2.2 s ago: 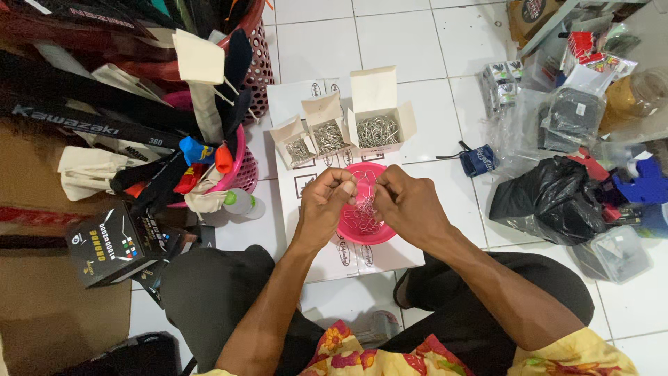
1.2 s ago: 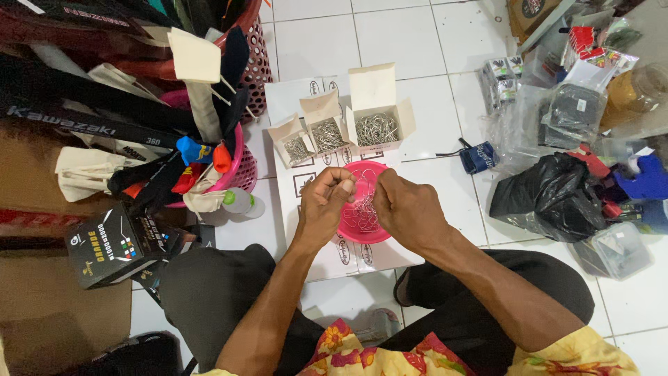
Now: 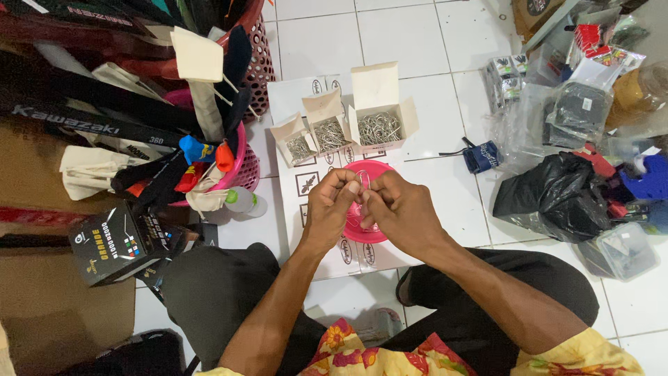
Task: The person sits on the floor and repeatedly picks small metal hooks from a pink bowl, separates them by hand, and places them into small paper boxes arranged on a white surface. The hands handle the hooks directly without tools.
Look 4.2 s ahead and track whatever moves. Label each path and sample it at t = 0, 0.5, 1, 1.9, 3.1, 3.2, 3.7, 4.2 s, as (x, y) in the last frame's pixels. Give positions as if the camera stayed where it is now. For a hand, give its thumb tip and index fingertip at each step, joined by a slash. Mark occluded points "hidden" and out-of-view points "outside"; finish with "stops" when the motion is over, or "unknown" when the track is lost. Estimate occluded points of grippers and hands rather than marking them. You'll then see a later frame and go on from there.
large silver fishing hooks: (363, 183) (364, 183) (363, 183) (372, 186) (372, 191) (358, 177) (349, 173) (354, 178)
silver fishing hook: hidden hidden hidden (380, 177) (396, 162) (389, 168) (352, 187) (358, 180)
left hand: (356, 183)/(359, 185) (356, 184)/(360, 186) (358, 187)/(359, 186) (367, 193)/(369, 191) (371, 194)/(374, 191) (357, 183)/(357, 179) (347, 177)/(348, 173) (354, 181)/(355, 179)
right hand: (367, 197)/(365, 195) (369, 199)/(363, 195) (368, 192)/(363, 197) (386, 172)/(387, 175) (406, 166)/(402, 164) (396, 173)/(395, 170) (357, 191)/(352, 188) (358, 183)/(359, 184)

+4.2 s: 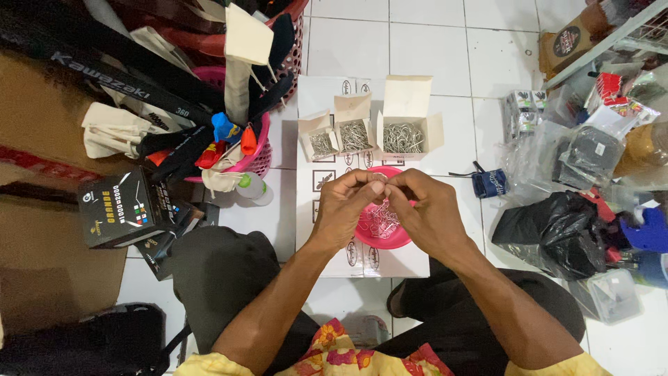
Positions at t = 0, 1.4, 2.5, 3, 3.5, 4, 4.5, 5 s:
large silver fishing hooks: (382, 182) (247, 136) (326, 157) (350, 171) (345, 169) (351, 174) (375, 180) (364, 173)
left hand: (381, 185)/(381, 183) (249, 149)/(255, 151) (323, 165)/(326, 167) (347, 175)/(352, 176) (341, 174)/(346, 175) (349, 179)/(352, 180) (374, 187)/(373, 185) (360, 176)/(362, 176)
right hand: (387, 188)/(387, 189) (351, 140)/(359, 144) (388, 206)/(383, 207) (391, 208)/(383, 203) (357, 210)/(355, 207) (380, 196)/(373, 184) (383, 197)/(385, 175) (385, 187)/(381, 180)

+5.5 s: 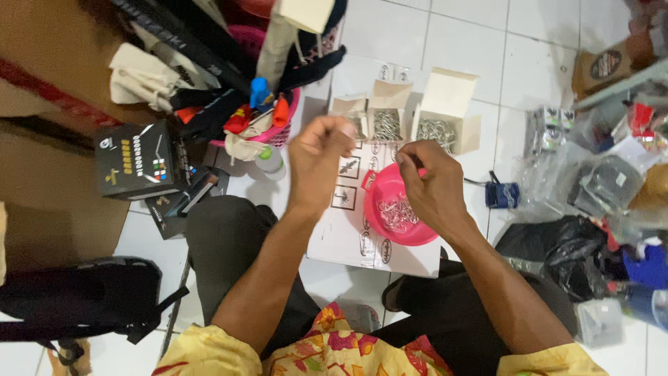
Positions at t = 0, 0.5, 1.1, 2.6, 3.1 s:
large silver fishing hooks: (352, 127) (272, 99) (300, 103) (336, 118) (410, 176)
left hand: (349, 127)/(350, 128) (271, 110)/(277, 115) (297, 114)/(302, 116) (336, 124)/(333, 128) (406, 181)/(406, 181)
right hand: (401, 156)/(399, 159) (358, 131)/(361, 128) (417, 218)/(404, 218) (388, 212)/(387, 215) (427, 198)/(419, 184)

